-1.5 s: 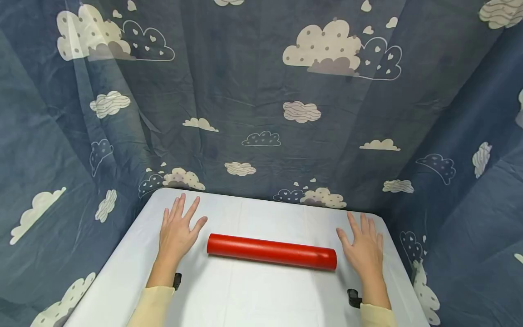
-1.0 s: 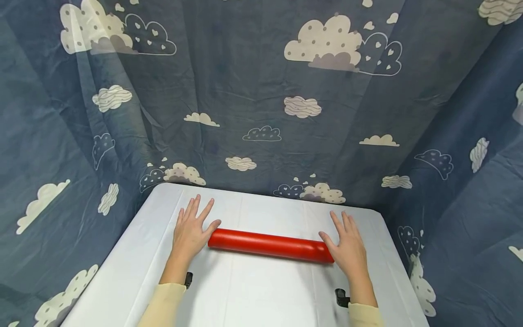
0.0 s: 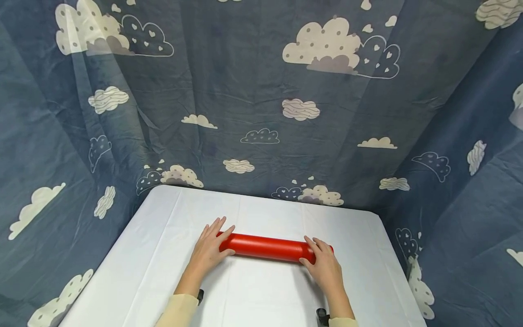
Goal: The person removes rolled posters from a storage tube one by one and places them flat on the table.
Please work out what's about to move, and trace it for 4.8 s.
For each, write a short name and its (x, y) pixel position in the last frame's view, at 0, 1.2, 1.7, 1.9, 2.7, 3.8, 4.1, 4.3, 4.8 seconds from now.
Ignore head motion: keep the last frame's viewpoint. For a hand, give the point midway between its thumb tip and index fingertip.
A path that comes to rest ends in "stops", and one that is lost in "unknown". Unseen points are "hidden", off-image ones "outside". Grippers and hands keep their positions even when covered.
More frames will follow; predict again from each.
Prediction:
left hand: (242, 238) (240, 245) stops
right hand: (310, 246) (310, 247) (310, 246) (310, 245) (308, 238) (291, 234) (285, 235) (280, 236) (272, 237)

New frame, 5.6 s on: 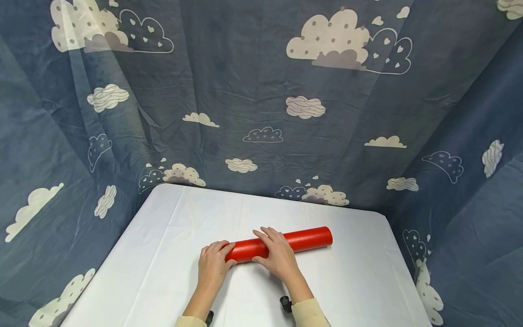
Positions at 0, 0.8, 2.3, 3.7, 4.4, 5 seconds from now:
left hand: (243, 250) (243, 250) (237, 244) (215, 249) stops
right hand: (261, 243) (256, 247) (253, 250) stops

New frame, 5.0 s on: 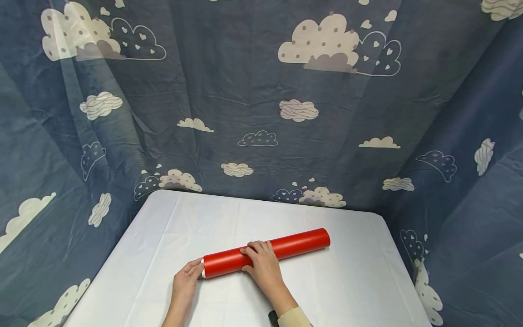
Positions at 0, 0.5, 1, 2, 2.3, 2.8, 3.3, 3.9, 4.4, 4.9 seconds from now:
red storage tube: (268, 252) (269, 250) (272, 250) (280, 246) (282, 246) (285, 245) (288, 244) (293, 242) (296, 241) (299, 240)
white rolled poster: (203, 267) (204, 268) (206, 267) (210, 266) (212, 265) (214, 265) (216, 265) (218, 264) stops
right hand: (250, 257) (251, 256) (255, 254) (263, 251) (265, 251) (269, 249) (272, 248) (277, 247) (280, 246) (283, 245)

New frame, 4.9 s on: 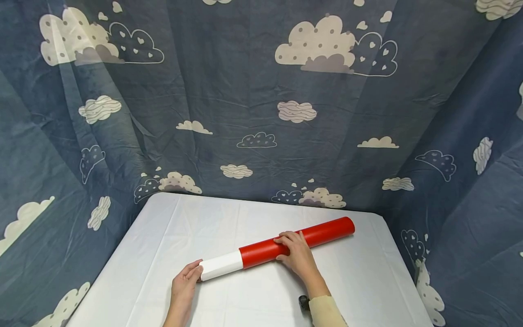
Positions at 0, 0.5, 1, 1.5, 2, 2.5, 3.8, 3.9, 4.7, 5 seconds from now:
red storage tube: (298, 241) (301, 240) (303, 240) (305, 240) (309, 239) (311, 238) (319, 237) (320, 236) (327, 235) (329, 234)
white rolled poster: (221, 265) (223, 264) (223, 264) (225, 264) (227, 263) (229, 263) (233, 262) (234, 261) (237, 261) (239, 261)
right hand: (283, 246) (285, 246) (287, 245) (289, 245) (293, 244) (296, 243) (304, 241) (305, 241) (312, 239) (313, 239)

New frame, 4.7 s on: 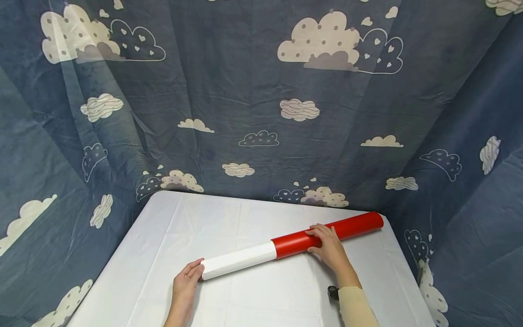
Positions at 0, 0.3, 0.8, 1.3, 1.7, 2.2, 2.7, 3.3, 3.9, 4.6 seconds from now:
white rolled poster: (239, 260) (240, 260) (241, 259) (241, 260) (239, 260) (238, 261) (235, 261) (231, 263) stops
left hand: (213, 260) (212, 260) (212, 259) (212, 259) (208, 259) (205, 261) (200, 262) (192, 263) (186, 264) (186, 266)

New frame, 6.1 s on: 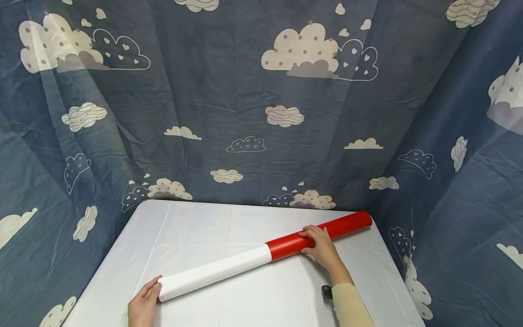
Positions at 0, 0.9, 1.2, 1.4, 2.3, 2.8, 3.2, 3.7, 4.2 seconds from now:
red storage tube: (320, 235) (320, 235) (320, 235) (320, 235) (320, 235) (320, 235) (321, 235) (325, 240) (328, 251)
white rolled poster: (216, 272) (212, 273) (210, 273) (208, 273) (206, 275) (205, 276) (206, 278) (207, 279) (207, 286)
left hand: (169, 277) (162, 277) (158, 277) (154, 278) (151, 268) (154, 265) stops

